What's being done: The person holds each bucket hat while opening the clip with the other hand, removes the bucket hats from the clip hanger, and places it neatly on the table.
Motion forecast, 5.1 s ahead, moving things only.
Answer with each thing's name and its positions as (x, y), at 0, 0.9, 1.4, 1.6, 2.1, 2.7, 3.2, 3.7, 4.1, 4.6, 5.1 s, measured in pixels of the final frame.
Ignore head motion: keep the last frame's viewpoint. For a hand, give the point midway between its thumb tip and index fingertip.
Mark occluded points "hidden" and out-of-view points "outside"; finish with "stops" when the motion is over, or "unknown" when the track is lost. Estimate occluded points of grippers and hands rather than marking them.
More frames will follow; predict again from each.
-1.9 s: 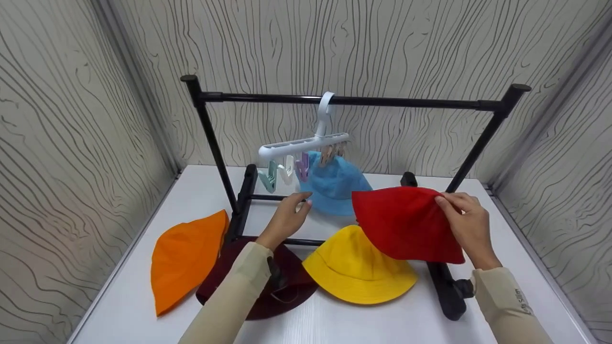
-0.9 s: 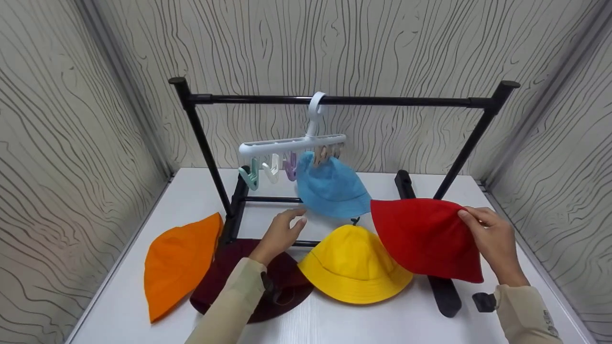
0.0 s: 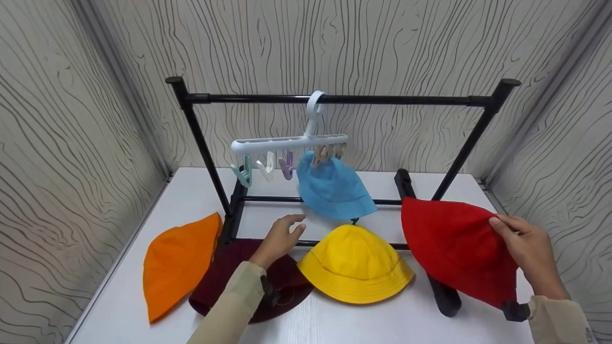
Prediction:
red bucket hat: (459, 248) (471, 259) (479, 267) (480, 271) (479, 281) (479, 285) (479, 285) (480, 284) (478, 284) (479, 277) (479, 277)
right hand: (500, 226) (511, 234) (519, 244) (520, 249) (519, 265) (521, 273) (520, 280) (522, 280) (516, 274) (484, 248) (427, 215)

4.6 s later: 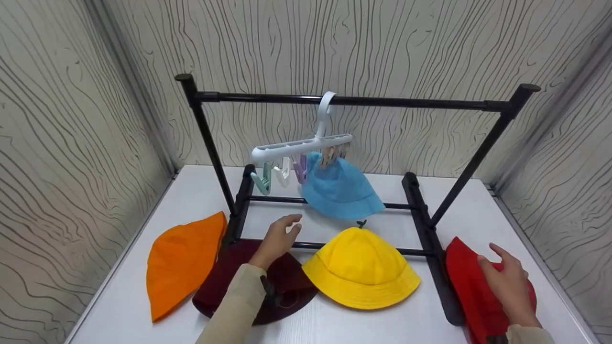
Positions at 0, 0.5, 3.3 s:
left hand: (310, 229) (310, 201) unknown
right hand: (495, 257) (437, 221) (347, 172)

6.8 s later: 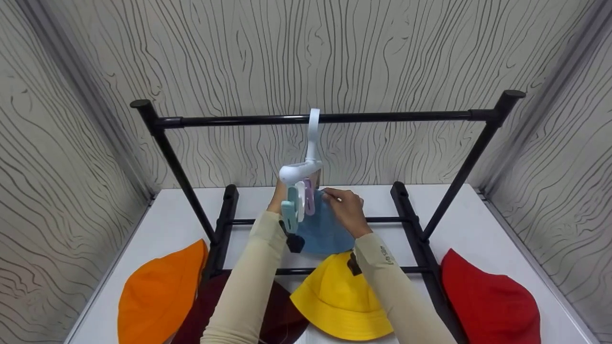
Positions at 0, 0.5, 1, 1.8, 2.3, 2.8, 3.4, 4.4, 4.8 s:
light blue bucket hat: (325, 226) (326, 226) (326, 227) (333, 220) (336, 217) (340, 216) (347, 220) (381, 229) (394, 234)
white clip hanger: hidden (306, 169) (307, 170) (316, 176) (320, 180) stops
right hand: (331, 200) (332, 202) (333, 203) (342, 195) (349, 194) (356, 196) (370, 199) (408, 210) (425, 214)

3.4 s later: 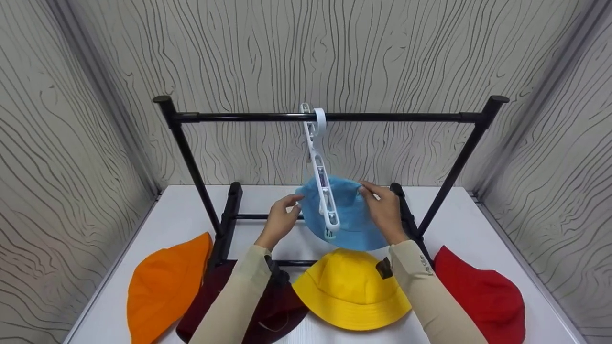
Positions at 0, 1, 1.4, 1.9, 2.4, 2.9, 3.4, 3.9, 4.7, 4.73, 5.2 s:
light blue bucket hat: (346, 213) (378, 223) (390, 227) (404, 229) (420, 235) (440, 238) (458, 237) (470, 236) (483, 237) (484, 237) (500, 233)
left hand: (310, 209) (318, 230) (318, 234) (319, 238) (319, 241) (318, 244) (315, 247) (311, 249) (304, 251) stops
right hand: (368, 194) (403, 205) (419, 209) (439, 211) (465, 217) (491, 224) (512, 228) (528, 231) (543, 237) (542, 238) (551, 246)

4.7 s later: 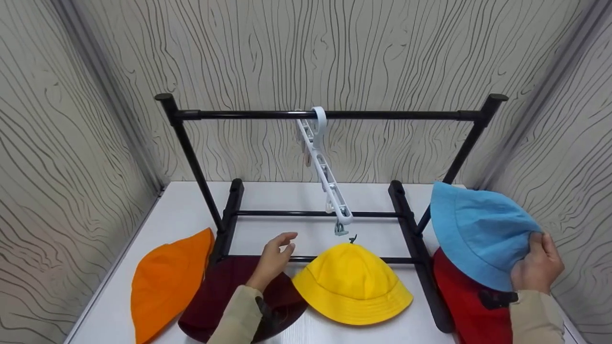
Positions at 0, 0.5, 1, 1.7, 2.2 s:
light blue bucket hat: (483, 234) (498, 231) (496, 232) (466, 218) (457, 234)
right hand: (541, 235) (548, 243) (541, 230) (508, 210) (496, 232)

